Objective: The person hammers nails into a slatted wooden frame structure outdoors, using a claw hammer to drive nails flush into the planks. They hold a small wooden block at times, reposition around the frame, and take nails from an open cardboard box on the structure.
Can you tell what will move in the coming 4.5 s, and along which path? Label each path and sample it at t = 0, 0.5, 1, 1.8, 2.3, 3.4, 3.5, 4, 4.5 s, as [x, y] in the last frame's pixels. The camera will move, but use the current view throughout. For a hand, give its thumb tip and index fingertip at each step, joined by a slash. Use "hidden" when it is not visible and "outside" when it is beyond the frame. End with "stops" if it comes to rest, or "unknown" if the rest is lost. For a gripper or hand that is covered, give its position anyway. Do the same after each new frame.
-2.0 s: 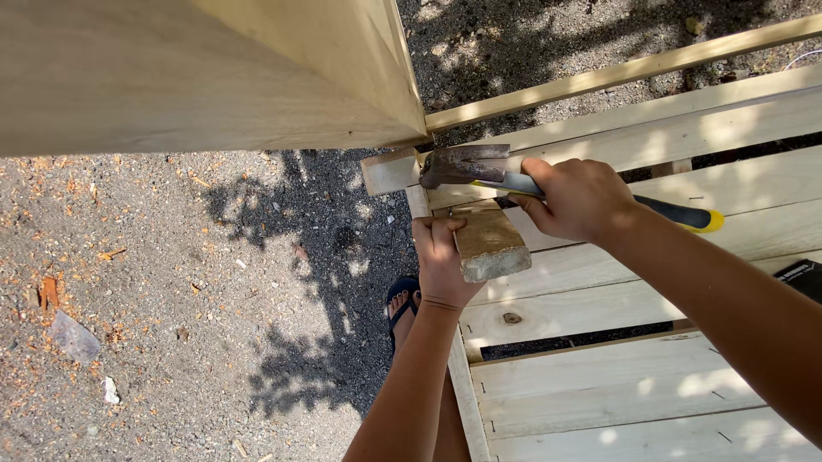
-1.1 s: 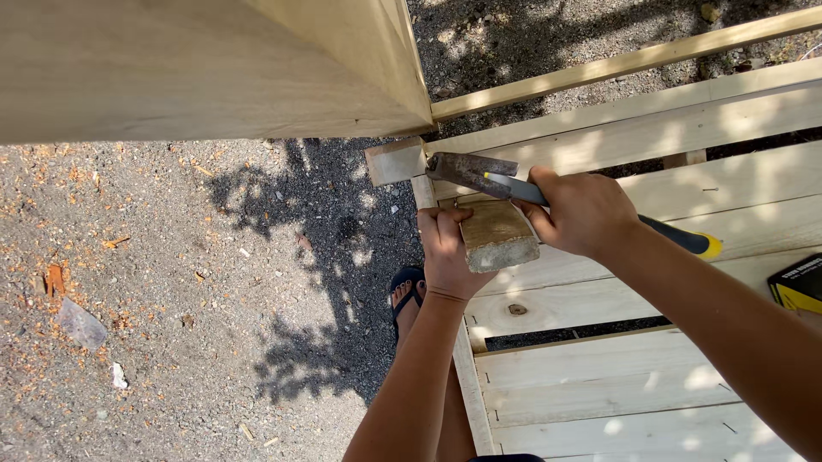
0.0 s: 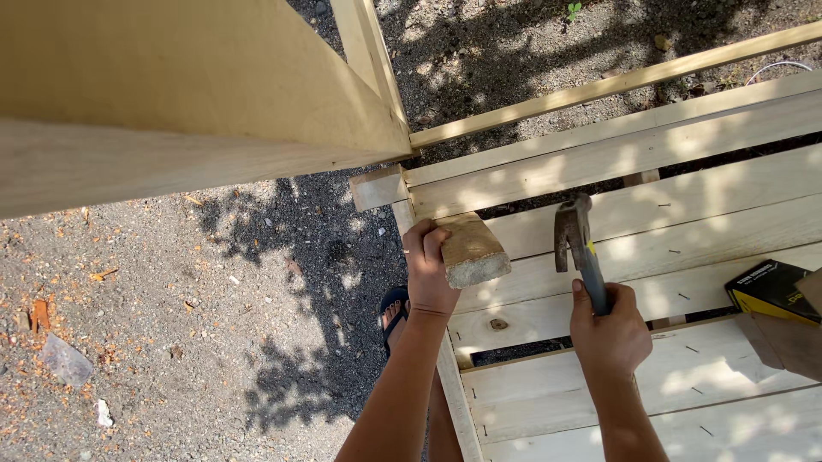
claw hammer with yellow and black handle: [596, 293] [594, 328] [626, 357] [622, 348] [632, 325] [639, 303] [639, 302] [641, 308] [656, 316]
wooden block: [471, 250] [425, 248] [608, 234] [633, 222] stops
left hand: [464, 251]/[446, 231] [440, 247]/[430, 231] [611, 235]/[577, 217] [456, 290]/[454, 260] [445, 278]/[448, 247] [516, 233]/[512, 198] [515, 230]/[509, 199] [510, 223]/[501, 196] [495, 219]/[500, 187]
right hand: [577, 282]/[600, 292] [566, 300]/[600, 306] [594, 321]/[628, 328] [600, 312]/[632, 324] [611, 301]/[642, 313] [610, 284]/[639, 287] [606, 285]/[635, 288] [597, 293]/[625, 280] [500, 183]/[502, 143]

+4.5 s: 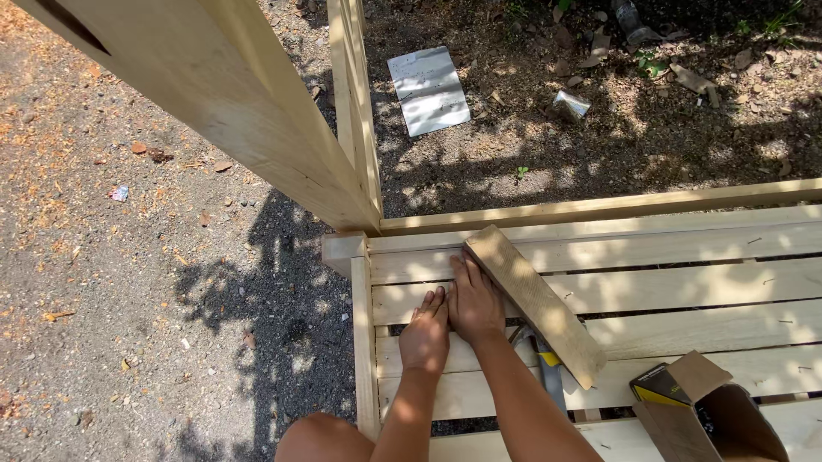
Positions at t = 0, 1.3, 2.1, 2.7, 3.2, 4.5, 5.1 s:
left hand: [444, 312]/[451, 286] [441, 344]/[422, 295] [436, 348]/[419, 300] [439, 341]/[422, 297] [444, 333]/[442, 295] [449, 326]/[430, 293] [444, 320]/[422, 296]
right hand: [449, 280]/[454, 249] [446, 304]/[452, 289] [447, 306]/[451, 291] [448, 303]/[452, 288] [452, 298]/[456, 285] [535, 364]/[566, 326] [541, 379]/[557, 356]

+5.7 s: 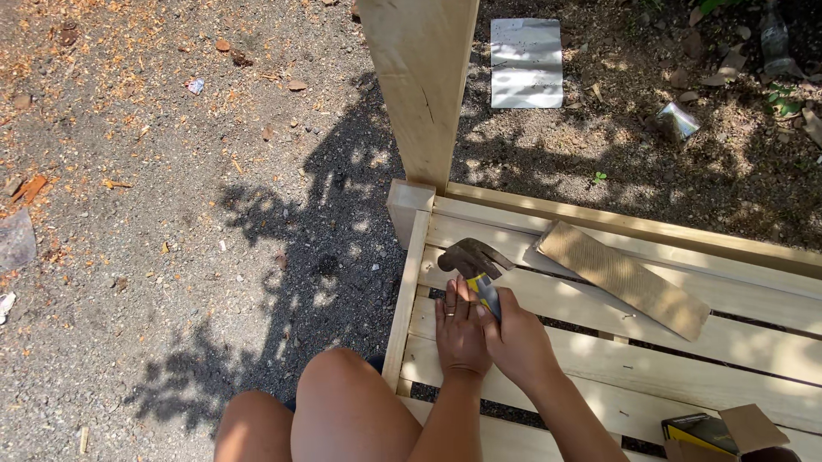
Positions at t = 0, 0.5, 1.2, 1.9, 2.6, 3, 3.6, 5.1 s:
claw hammer with yellow and black handle: [498, 318] [512, 316] [507, 302] [485, 304] [480, 311] [480, 300] [506, 290] [550, 365]
left hand: [487, 311]/[468, 277] [491, 307]/[472, 274] [493, 308]/[478, 273] [495, 310]/[480, 276] [499, 313]/[480, 273] [503, 312]/[487, 275] [498, 306]/[488, 268] [446, 302]/[462, 261]
right hand: [483, 312]/[495, 303] [482, 304]/[498, 291] [482, 288]/[499, 287] [468, 299]/[487, 302] [475, 300]/[490, 296] [475, 291]/[495, 291] [485, 284]/[505, 285] [531, 346]/[550, 356]

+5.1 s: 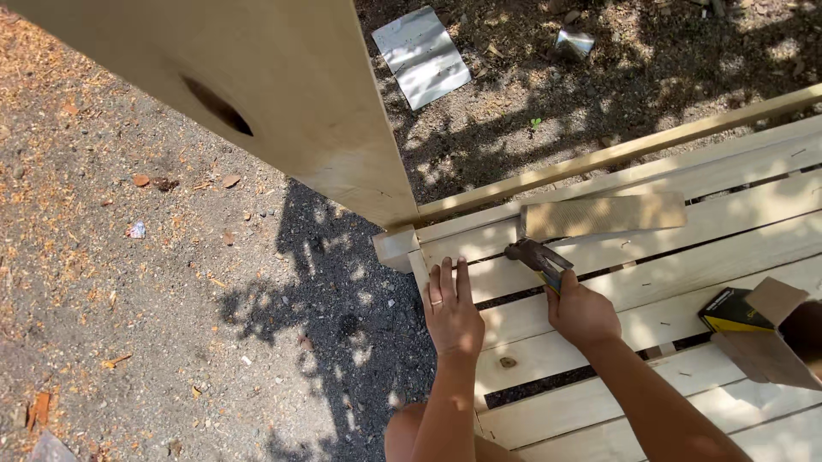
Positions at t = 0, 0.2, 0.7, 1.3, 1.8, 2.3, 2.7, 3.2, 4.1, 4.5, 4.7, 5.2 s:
claw hammer with yellow and black handle: [572, 298] [585, 329] [576, 358] [581, 413] [587, 415] [596, 402] outside outside [637, 384] [728, 368] [760, 381] [750, 373]
wooden block: [604, 216] [604, 216] [604, 216] [604, 216] [625, 246] [555, 380] [525, 399] [540, 387] [544, 397] [545, 388] [565, 423] [508, 390]
left hand: [459, 294]/[452, 253] [439, 299]/[405, 275] [431, 324]/[394, 296] [439, 309]/[420, 272] [532, 284]/[534, 232] [521, 420]/[475, 383] [511, 405]/[475, 400] [531, 385]/[500, 380] [529, 389]/[496, 391] [547, 390]/[506, 385] [560, 414]/[519, 404] [515, 399]/[486, 393]
right hand: [548, 288]/[568, 287] [546, 302]/[565, 300] [539, 333]/[546, 319] [569, 387]/[580, 404] [571, 389]/[586, 401] [579, 372]/[594, 385] [604, 412]/[606, 436] [590, 415]/[593, 440] [605, 352]/[623, 357] [673, 325]/[682, 327] [694, 338]/[695, 334] [694, 336]/[695, 331]

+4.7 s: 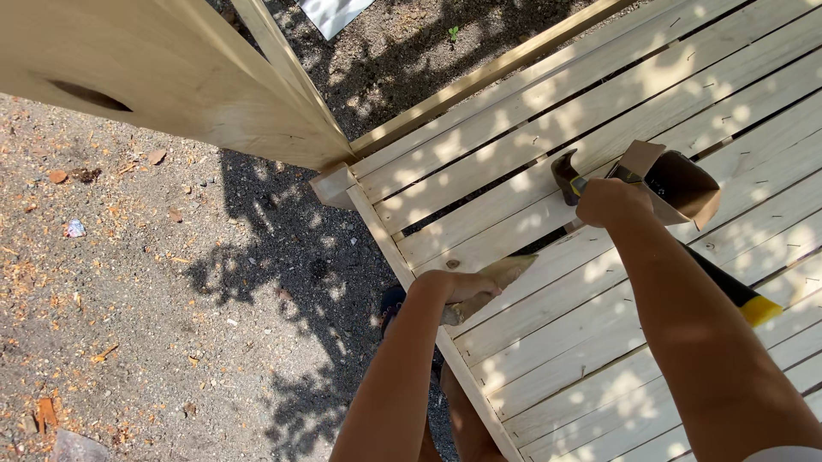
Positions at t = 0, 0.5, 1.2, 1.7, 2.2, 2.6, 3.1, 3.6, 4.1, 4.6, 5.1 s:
claw hammer with yellow and black handle: [642, 228] [636, 224] [633, 240] [553, 309] [538, 303] [528, 319] [519, 327] [514, 326] [501, 327] [532, 312] [525, 265]
wooden block: [485, 290] [442, 277] [438, 268] [425, 272] [430, 282] [439, 287] [435, 287] [442, 291] [461, 297] [441, 284] [436, 279]
left hand: [494, 290]/[467, 293] [456, 287]/[438, 291] [445, 263]/[424, 291] [434, 270]/[417, 289] [435, 283]/[423, 297] [449, 295]/[419, 305] [447, 297]/[421, 309] [452, 311]/[407, 315] [479, 345]/[432, 323] [453, 297]/[426, 313] [441, 287]/[417, 307]
right hand: [594, 206]/[596, 204] [594, 205]/[597, 201] [580, 216]/[593, 211] [525, 249]/[534, 261] [514, 256]/[519, 272] [502, 265]/[509, 284] [495, 275]/[501, 291] [492, 273]/[503, 284] [478, 274]/[490, 281] [515, 264]/[522, 280] [503, 249]/[520, 248]

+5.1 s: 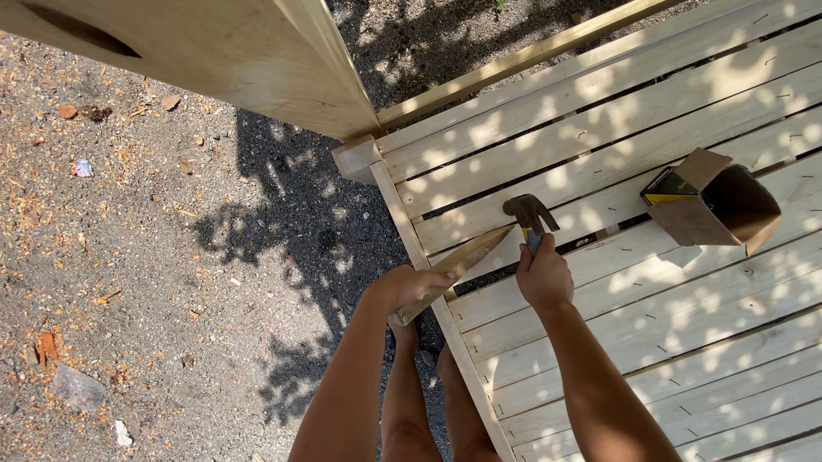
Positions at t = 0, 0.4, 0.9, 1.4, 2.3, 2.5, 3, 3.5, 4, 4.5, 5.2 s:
claw hammer with yellow and black handle: [543, 267] [550, 307] [537, 337] [533, 332] [546, 254] [528, 239] [511, 233] [524, 224] [516, 229] [528, 219] [557, 275]
left hand: [453, 281]/[425, 296] [448, 287]/[416, 305] [448, 280]/[414, 295] [456, 277]/[418, 292] [455, 279]/[417, 293] [456, 279]/[418, 292] [458, 282]/[418, 292] [456, 282]/[419, 288] [455, 283]/[418, 287] [458, 282]/[423, 286] [448, 300]/[410, 310]
right hand: [522, 248]/[540, 249] [534, 256]/[539, 273] [519, 286]/[521, 303] [512, 281]/[515, 298] [513, 239]/[528, 243] [496, 232]/[513, 231] [484, 232]/[496, 226] [479, 220]/[485, 215] [480, 226]/[481, 210] [484, 235]/[493, 223] [532, 262]/[547, 262]

